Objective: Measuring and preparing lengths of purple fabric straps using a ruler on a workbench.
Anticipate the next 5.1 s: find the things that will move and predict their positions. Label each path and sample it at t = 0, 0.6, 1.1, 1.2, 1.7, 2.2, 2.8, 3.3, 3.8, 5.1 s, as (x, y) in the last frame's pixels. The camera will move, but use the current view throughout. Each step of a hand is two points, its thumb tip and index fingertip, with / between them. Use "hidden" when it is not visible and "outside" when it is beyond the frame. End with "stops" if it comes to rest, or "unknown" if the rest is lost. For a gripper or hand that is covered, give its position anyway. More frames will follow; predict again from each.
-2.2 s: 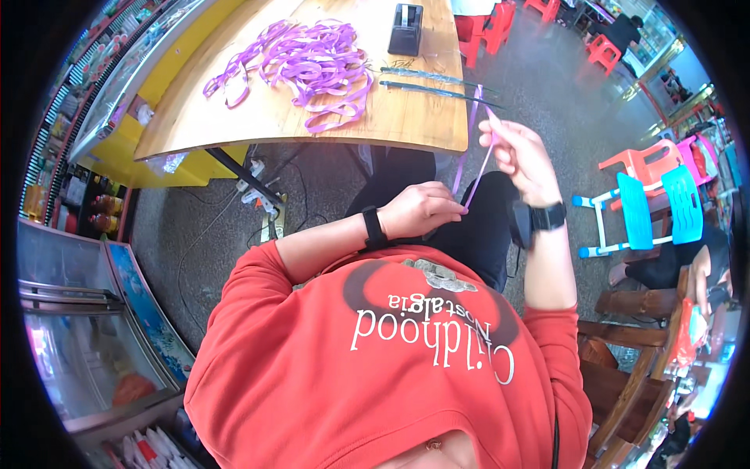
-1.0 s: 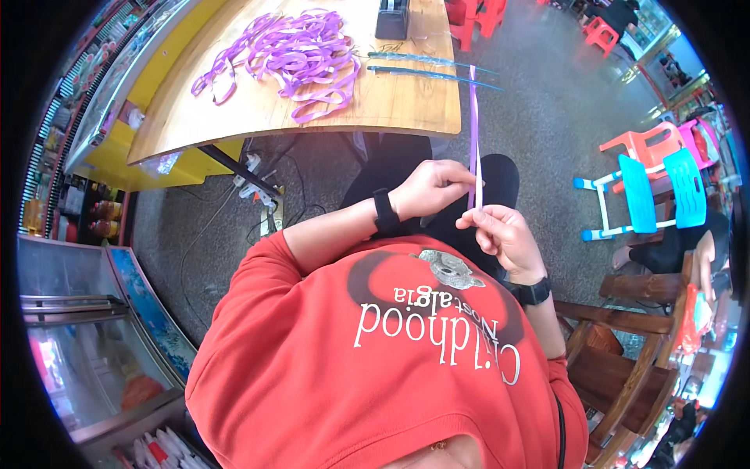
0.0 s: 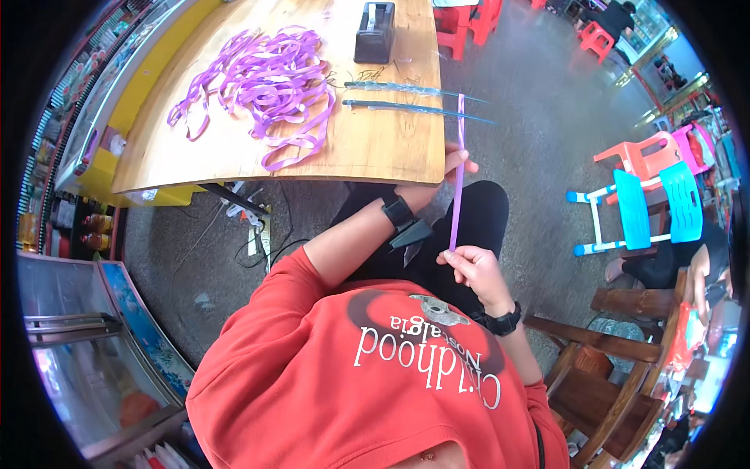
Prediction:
purple ribbon strap: (459, 174) (453, 180) (457, 179) (458, 180) (454, 184) (457, 174) (457, 179) (455, 166) (456, 153) (455, 151)
left hand: (465, 153)/(465, 156) (457, 135)/(453, 119) (458, 127)/(453, 108) (458, 133)/(458, 119) (455, 125)/(452, 119) (459, 120)/(456, 118) (457, 135)/(460, 132) (457, 154)/(460, 158) stops
right hand: (448, 252)/(440, 259) (443, 275)/(439, 266) (447, 272)/(442, 264) (445, 272)/(441, 262) (443, 281)/(438, 262) (452, 258)/(449, 255) (449, 265)/(448, 264) (481, 222)/(473, 217) (463, 124)/(457, 131) (457, 132)/(455, 135)

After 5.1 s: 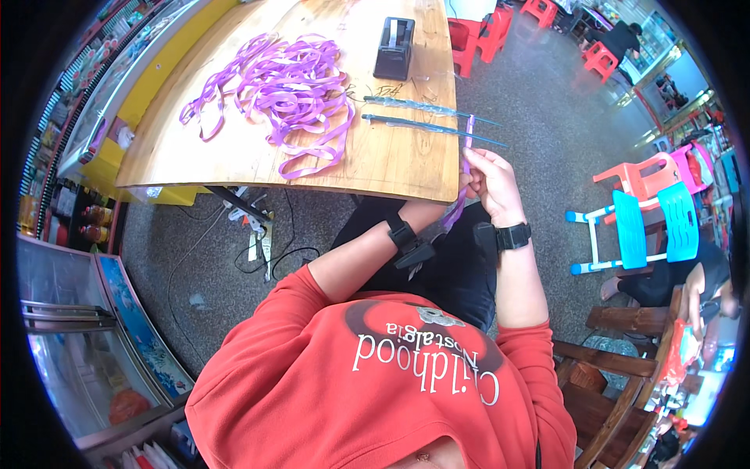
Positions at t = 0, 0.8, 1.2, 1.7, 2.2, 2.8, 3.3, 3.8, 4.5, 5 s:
purple ribbon strap: (465, 170) (488, 169) (499, 150) (500, 119) (477, 116) (470, 113) (469, 117) (466, 150) (465, 168) (463, 166)
left hand: (470, 176)/(474, 178) (479, 171)/(485, 179) (461, 166)/(459, 159) (496, 118)/(477, 111) (474, 100)/(467, 102) (478, 103)/(460, 98) (470, 103)/(457, 98) (457, 231)/(459, 226) (470, 175)/(477, 181) (466, 174)/(474, 182)
right hand: (468, 152)/(466, 155) (491, 145)/(489, 154) (506, 112)/(504, 124) (514, 76)/(506, 86) (524, 106)/(518, 108) (464, 134)/(466, 118) (463, 127)/(459, 119) (463, 169)/(454, 172) (465, 213)/(459, 219) (452, 224)/(449, 220)

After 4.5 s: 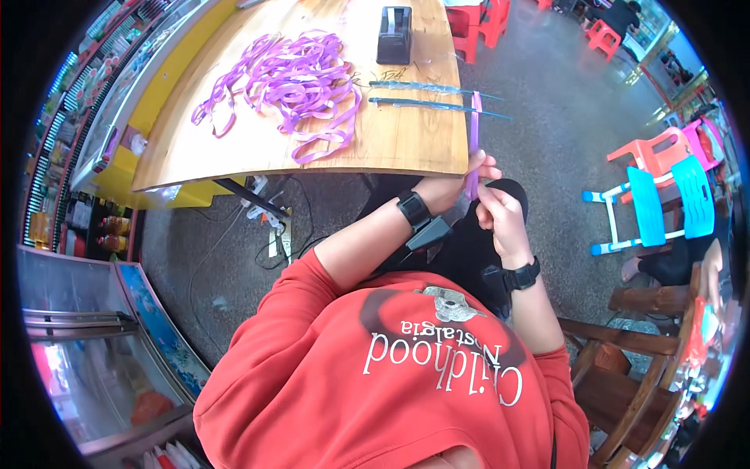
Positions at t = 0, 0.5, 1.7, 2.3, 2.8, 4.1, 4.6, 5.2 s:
purple ribbon strap: (475, 145) (472, 143) (475, 141) (478, 139) (483, 88) (477, 116) (476, 113) (477, 108)
left hand: (480, 151)/(487, 157) (476, 150)/(485, 159) (478, 175)/(482, 175) (482, 177)/(488, 179) (444, 120)/(472, 127) (450, 110)/(475, 114) (478, 134)/(475, 132) (477, 130)/(482, 132)
right hand: (479, 189)/(474, 196) (466, 200)/(464, 197) (478, 200)/(471, 198) (487, 166)/(479, 148) (486, 77)/(488, 76) (472, 103)/(466, 110) (476, 131)/(475, 140) (488, 106)/(491, 120)

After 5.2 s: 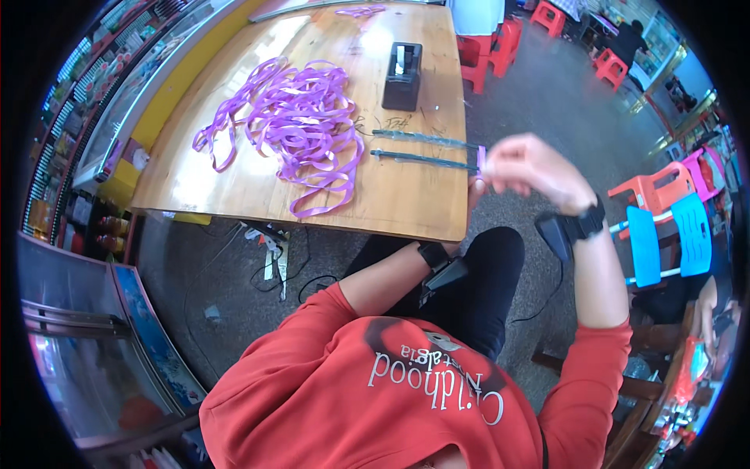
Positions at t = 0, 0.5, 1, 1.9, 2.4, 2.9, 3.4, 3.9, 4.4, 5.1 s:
purple ribbon strap: (482, 159) (490, 161) (493, 164) (498, 168) (492, 160) stops
small piece of clear tape: hidden (406, 63) (406, 67) (444, 93) (481, 145) (480, 150) hidden hidden hidden hidden
left hand: (479, 184)/(484, 185) (484, 182)/(493, 186) (496, 197)/(492, 183) (495, 193)/(497, 188) (499, 184)/(502, 184) (488, 179)/(501, 183) (482, 184)/(500, 189) (484, 183)/(504, 190) (487, 181)/(504, 185) (482, 192)/(503, 184)
right hand: (492, 169)/(494, 182) (406, 64)/(416, 71) (408, 67)/(412, 75) (449, 89)/(449, 99) (506, 158)/(487, 144) (495, 169)/(480, 153) (490, 178)/(488, 155) (490, 183)/(488, 158) (487, 183)/(492, 159) (488, 190)/(490, 157)

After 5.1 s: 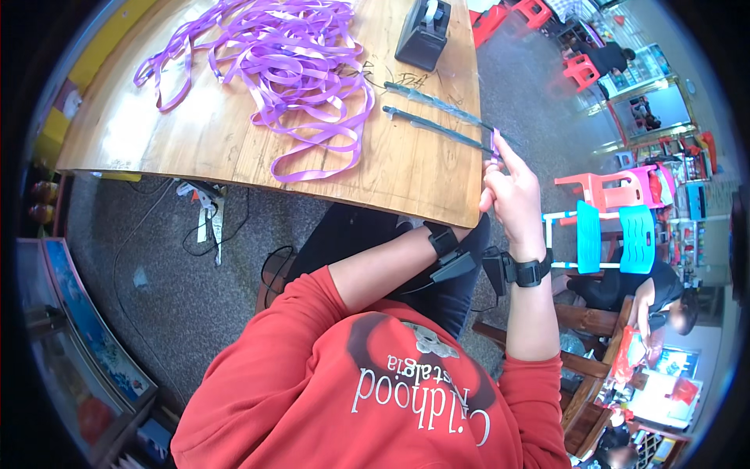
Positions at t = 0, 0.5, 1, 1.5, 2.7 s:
left hand: (476, 171)/(499, 168) (476, 174)/(496, 166) (477, 170)/(504, 175) (478, 169)/(502, 175) (495, 173)/(506, 175)

